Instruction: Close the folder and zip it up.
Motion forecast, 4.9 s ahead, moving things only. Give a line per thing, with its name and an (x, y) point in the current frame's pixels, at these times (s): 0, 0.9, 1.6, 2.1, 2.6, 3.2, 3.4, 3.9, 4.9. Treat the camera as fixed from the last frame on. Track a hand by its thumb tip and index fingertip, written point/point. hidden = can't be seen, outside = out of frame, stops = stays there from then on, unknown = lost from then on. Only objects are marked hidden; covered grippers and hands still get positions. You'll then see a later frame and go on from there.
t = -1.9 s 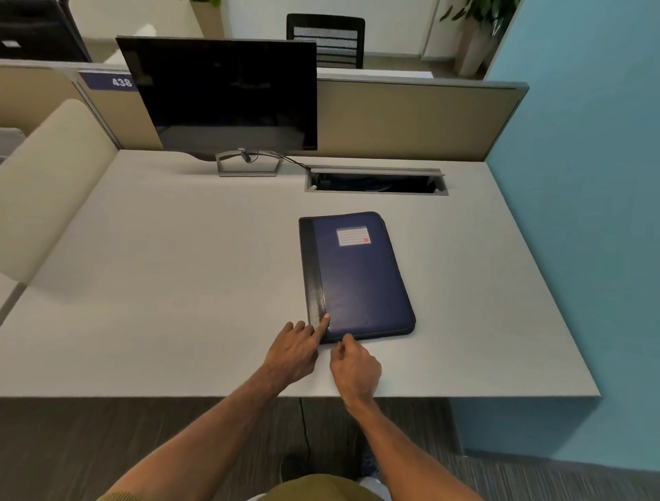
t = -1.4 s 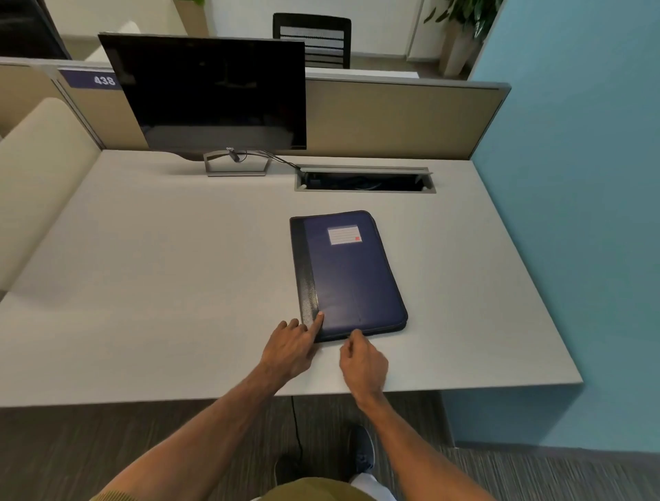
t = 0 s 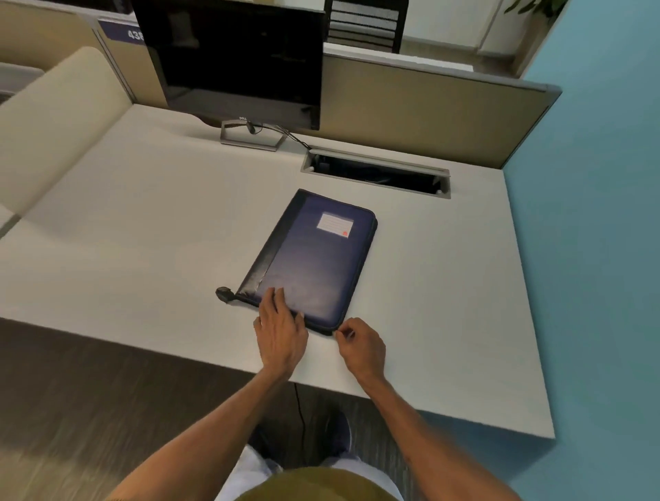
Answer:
navy blue zippered folder: (311, 258) (305, 259) (302, 248) (299, 249) (301, 245) (302, 245) (302, 247) (297, 249) (294, 248)
left hand: (300, 313)/(279, 290) (292, 313)/(281, 323) (287, 302)/(274, 306) (277, 305)/(265, 308) (278, 300)/(270, 303) (272, 295)/(247, 294) (313, 292)/(294, 258) (312, 292)/(310, 262) (313, 291)/(307, 259)
right hand: (338, 330)/(343, 332) (329, 314)/(332, 315) (321, 308)/(323, 309) (338, 276)/(341, 279) (345, 263)/(348, 266) (336, 274)/(339, 278) (329, 277)/(333, 278) (324, 281)/(326, 282) (331, 277)/(332, 278)

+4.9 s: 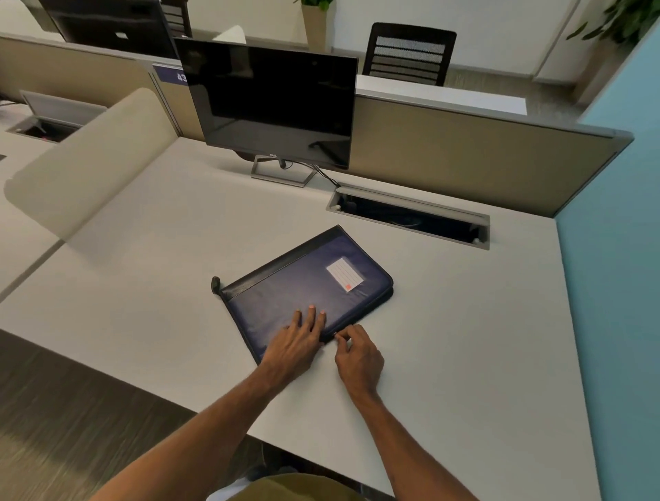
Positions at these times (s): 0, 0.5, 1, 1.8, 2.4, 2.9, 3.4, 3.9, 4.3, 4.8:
navy blue zippered folder: (306, 297) (308, 295) (308, 295) (304, 303) (300, 303) (301, 295) (309, 303) (311, 302) (314, 308) (315, 312)
left hand: (322, 347)/(319, 310) (313, 352)/(303, 315) (312, 350)/(304, 314) (297, 364)/(294, 325) (361, 331)/(357, 304) (386, 318)/(391, 283) (368, 266)/(360, 241) (345, 254)/(326, 241) (342, 250)/(344, 229) (349, 252)/(355, 229)
right hand: (342, 334)/(344, 335) (337, 341)/(337, 345) (325, 348)/(325, 351) (400, 309)/(400, 309) (396, 309)/(398, 311) (398, 306)/(401, 308) (400, 288)/(399, 290) (390, 267)/(388, 268) (399, 273)/(396, 275) (396, 268)/(394, 271)

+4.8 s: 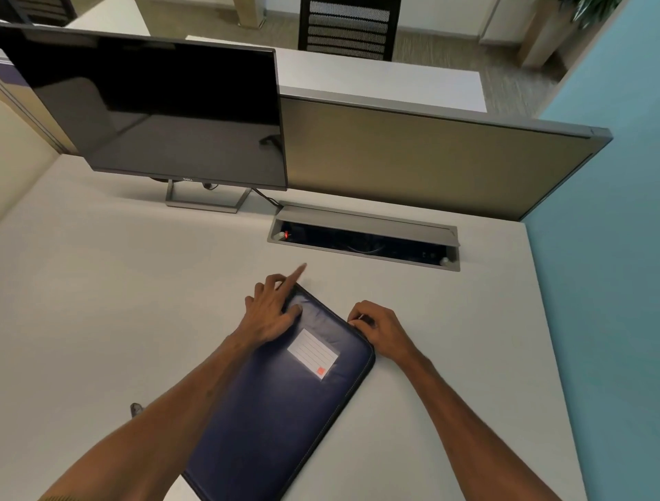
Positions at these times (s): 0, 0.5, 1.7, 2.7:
navy blue zippered folder: (263, 398) (264, 413) (276, 410) (266, 425)
left hand: (299, 306)/(303, 273) (301, 312)/(311, 305) (295, 313)/(289, 276) (267, 348)/(266, 305)
right hand: (358, 320)/(356, 324) (363, 337)/(361, 341) (317, 298)/(315, 302) (332, 334)/(334, 313)

